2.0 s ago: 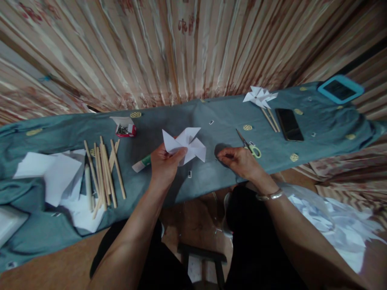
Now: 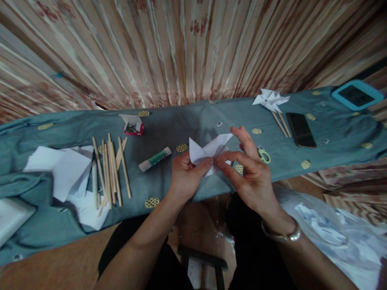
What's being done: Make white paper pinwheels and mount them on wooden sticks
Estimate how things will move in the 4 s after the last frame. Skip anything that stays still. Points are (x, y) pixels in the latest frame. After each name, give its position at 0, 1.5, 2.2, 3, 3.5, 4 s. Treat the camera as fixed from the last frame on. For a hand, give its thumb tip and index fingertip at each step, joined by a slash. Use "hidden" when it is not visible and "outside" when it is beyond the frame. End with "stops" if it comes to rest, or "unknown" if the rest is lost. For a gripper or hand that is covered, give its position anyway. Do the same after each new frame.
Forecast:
right hand: (221, 163)/(218, 163) (219, 164)/(218, 165) (217, 163)/(228, 139) (217, 163)/(225, 140) (218, 163)/(223, 142) (218, 162)/(224, 145)

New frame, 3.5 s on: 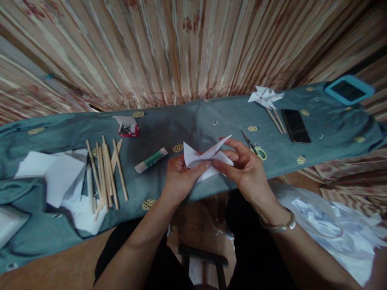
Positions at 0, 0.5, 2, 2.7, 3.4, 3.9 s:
white paper pinwheel: (209, 159) (209, 159) (204, 159) (194, 163) (210, 158) (217, 158)
left hand: (212, 163)/(206, 159) (213, 162)/(206, 158) (206, 162)/(204, 160) (197, 168)/(193, 164) (123, 156)/(125, 151) (120, 158)/(117, 153)
right hand: (213, 163)/(218, 141) (213, 162)/(219, 144) (206, 163)/(211, 146) (196, 167)/(202, 150) (213, 161)/(217, 145) (221, 161)/(225, 146)

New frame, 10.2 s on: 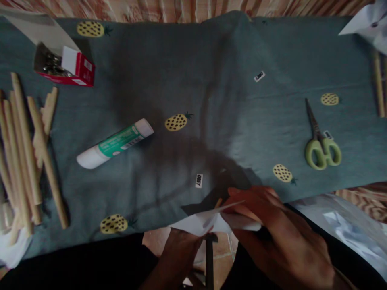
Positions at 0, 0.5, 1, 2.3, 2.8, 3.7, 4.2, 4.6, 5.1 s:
white paper pinwheel: (215, 220) (214, 206) (207, 191) (221, 217) (261, 254) hidden outside hidden outside
wooden stick: (204, 235) (205, 246) (206, 261) (202, 283) outside hidden hidden outside outside
small metal thumbtack: hidden (219, 204) hidden hidden (279, 272) outside hidden hidden hidden
right hand: (235, 214)/(228, 196) (224, 202)/(222, 178) (216, 192)/(212, 167) unknown

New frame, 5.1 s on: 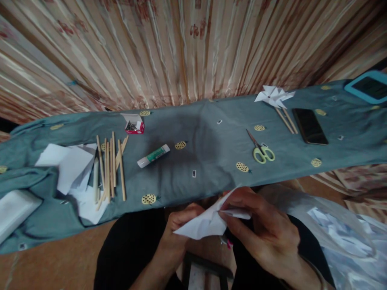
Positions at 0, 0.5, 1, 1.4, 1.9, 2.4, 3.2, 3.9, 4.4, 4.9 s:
white paper pinwheel: (213, 217) (216, 223) (212, 223) (214, 219) (213, 218) (214, 219) (217, 216) (213, 188) (215, 187) (207, 184)
wooden stick: (201, 217) (205, 223) (202, 225) (202, 226) (202, 226) (205, 222) (206, 221) (197, 231) (197, 230) (201, 227)
small metal thumbtack: hidden hidden hidden hidden hidden hidden hidden (217, 187) (219, 186) (210, 182)
left hand: (206, 221)/(209, 228) (209, 224)/(210, 234) (211, 223)/(208, 227) (211, 219)/(208, 224) (214, 220)/(207, 225) (209, 219)/(206, 224) (207, 219)/(205, 231) (208, 210)/(210, 204) (205, 211)/(210, 203) (210, 213)/(207, 198)
right hand: (226, 215)/(225, 204) (238, 222)/(227, 215) (234, 225)/(223, 218) (234, 224)/(225, 213) (232, 223)/(225, 213) (231, 223)/(227, 213) (235, 209)/(229, 207) (217, 190)/(218, 183) (219, 189)/(219, 180) (211, 184)/(210, 177)

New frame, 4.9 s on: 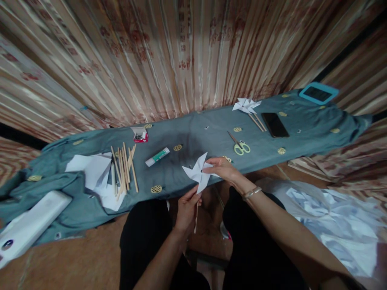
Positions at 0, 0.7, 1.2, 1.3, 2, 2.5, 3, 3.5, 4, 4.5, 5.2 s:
wooden stick: (197, 205) (204, 210) (205, 210) (205, 209) (203, 211) (206, 210) (206, 209) (205, 208) (208, 208) (204, 207) (205, 210)
left hand: (203, 192)/(201, 184) (207, 196)/(205, 189) (208, 196)/(206, 190) (208, 196)/(205, 190) (207, 197)/(205, 190) (210, 196)/(210, 196) (209, 196)/(212, 198) (207, 193)/(213, 199) (209, 192)/(214, 198) (208, 196)/(213, 204) (209, 198)/(213, 203)
right hand: (202, 171)/(202, 168) (203, 175)/(201, 173) (202, 175)/(201, 173) (202, 175)/(201, 173) (202, 176)/(201, 174) stops

